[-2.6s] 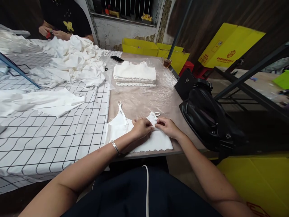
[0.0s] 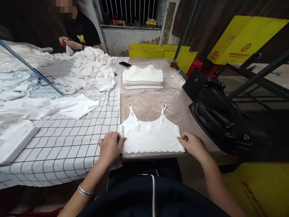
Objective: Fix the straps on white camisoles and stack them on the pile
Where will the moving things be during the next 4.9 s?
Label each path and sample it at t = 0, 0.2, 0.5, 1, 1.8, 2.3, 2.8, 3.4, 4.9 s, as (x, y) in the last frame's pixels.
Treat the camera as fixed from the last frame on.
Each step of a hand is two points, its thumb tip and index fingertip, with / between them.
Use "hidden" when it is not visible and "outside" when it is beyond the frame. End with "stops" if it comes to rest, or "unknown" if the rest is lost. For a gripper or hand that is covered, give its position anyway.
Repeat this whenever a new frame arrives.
white camisole: (151, 136) (152, 138) (153, 128) (146, 38) (142, 74) stops
white camisole: (76, 106) (76, 106) (76, 106) (76, 106) (76, 106) (81, 105) (65, 104) (128, 108) (143, 126)
left hand: (124, 138)/(119, 142) (123, 135)/(118, 140) (120, 126)/(115, 122) (119, 35)/(120, 32) (133, 78)/(132, 75) (96, 90)/(95, 89) (93, 97)/(89, 101) (132, 86)/(130, 86) (125, 112)/(125, 111)
right hand: (178, 139)/(183, 144) (179, 135)/(185, 138) (187, 116)/(190, 116) (168, 43)/(174, 39) (153, 80)/(154, 76) unknown

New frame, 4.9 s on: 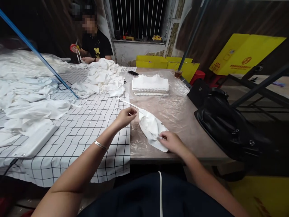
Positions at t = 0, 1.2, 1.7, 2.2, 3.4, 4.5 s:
white camisole: (153, 128) (175, 109) (176, 74) (152, 96) (152, 119) (161, 106)
left hand: (136, 115)/(135, 114) (112, 103)/(115, 98) (155, 108)/(155, 104) (129, 101)/(130, 94) (151, 114)/(155, 109) (131, 81)/(126, 87)
right hand: (156, 138)/(161, 137) (195, 86)/(190, 89) (207, 52)/(194, 52) (180, 91)/(180, 91) (156, 112)/(159, 110) (190, 100)/(198, 92)

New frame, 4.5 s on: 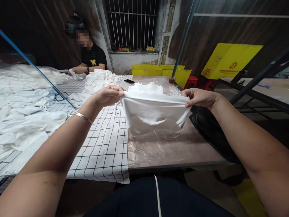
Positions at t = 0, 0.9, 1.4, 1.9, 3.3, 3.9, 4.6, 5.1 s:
white camisole: (154, 113) (138, 102) (153, 126) (153, 138) (150, 144) (158, 146) (158, 146) (153, 150)
left hand: (126, 91)/(122, 97) (120, 72)/(108, 80) (178, 135)/(177, 126) (148, 173)/(147, 161) (134, 157)/(135, 152) (150, 159)/(149, 152) (154, 168)/(155, 152) (138, 130)/(145, 128)
right hand: (182, 106)/(189, 98) (162, 106)/(168, 105) unknown

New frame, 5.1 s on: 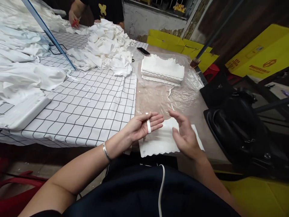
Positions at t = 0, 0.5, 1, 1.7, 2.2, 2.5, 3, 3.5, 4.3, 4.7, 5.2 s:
white camisole: (163, 139) (172, 135) (162, 139) (169, 139) (168, 140) (168, 140) (168, 141) (167, 141) (159, 137) (164, 135) (167, 137)
left hand: (150, 113)/(159, 113) (155, 105)/(159, 101) (154, 110)/(149, 115) (159, 128)/(157, 125) (161, 127)/(159, 128) (162, 127)/(160, 129) (161, 127)/(158, 131) (161, 128)/(158, 131) (145, 138)/(147, 125) (142, 147)/(147, 132) (179, 115)/(176, 116)
right hand: (169, 129)/(167, 115) (160, 138)/(154, 139) (168, 121)/(165, 123) (170, 116)/(171, 113) (166, 120)/(167, 117) (164, 122)/(166, 119) (161, 125)/(161, 122) (162, 127)/(162, 124) (145, 101)/(145, 101) (171, 116)/(170, 113) (182, 109)/(182, 110)

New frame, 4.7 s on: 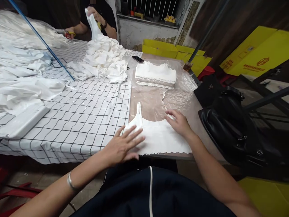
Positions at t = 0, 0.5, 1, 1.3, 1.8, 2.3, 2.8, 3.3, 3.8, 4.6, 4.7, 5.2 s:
white camisole: (157, 137) (161, 138) (154, 136) (155, 135) (162, 138) (161, 141) (157, 143) (156, 143) (155, 143) (154, 144) (154, 144) (150, 136)
left hand: (136, 150)/(141, 134) (172, 116)/(169, 118) (173, 89)/(172, 89) (185, 84)/(185, 84) (184, 109)/(189, 109) (167, 131)/(163, 127) (169, 131)/(164, 132) (169, 131)/(164, 133) (169, 131)/(165, 132) (169, 132)/(165, 133) (169, 131)/(165, 133) (173, 161)/(176, 147)
right hand: (164, 117)/(163, 115) (174, 110)/(175, 112) (162, 135)/(160, 134) (166, 131)/(165, 130) (188, 115)/(182, 115) (181, 116)/(181, 117) (171, 126)/(173, 128) (170, 127)/(172, 129) (172, 126)/(173, 127) (171, 128)/(173, 130) (171, 128)/(172, 130) (171, 118)/(174, 117)

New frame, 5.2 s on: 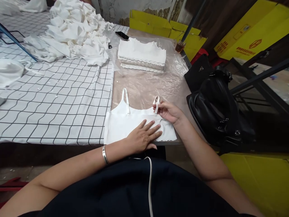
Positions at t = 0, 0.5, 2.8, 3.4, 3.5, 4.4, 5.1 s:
white camisole: (138, 124) (143, 52) stops
white camisole: hidden hidden (86, 56) (101, 107) (109, 109) (132, 114) (137, 112)
left hand: (157, 146)/(161, 133) (118, 126)/(114, 126) (92, 76)/(90, 73) (115, 143)/(118, 140) (114, 141)/(115, 139) (120, 105)/(118, 100) (122, 101)/(127, 101)
right hand: (157, 104)/(160, 103) (169, 115)/(178, 116) unknown

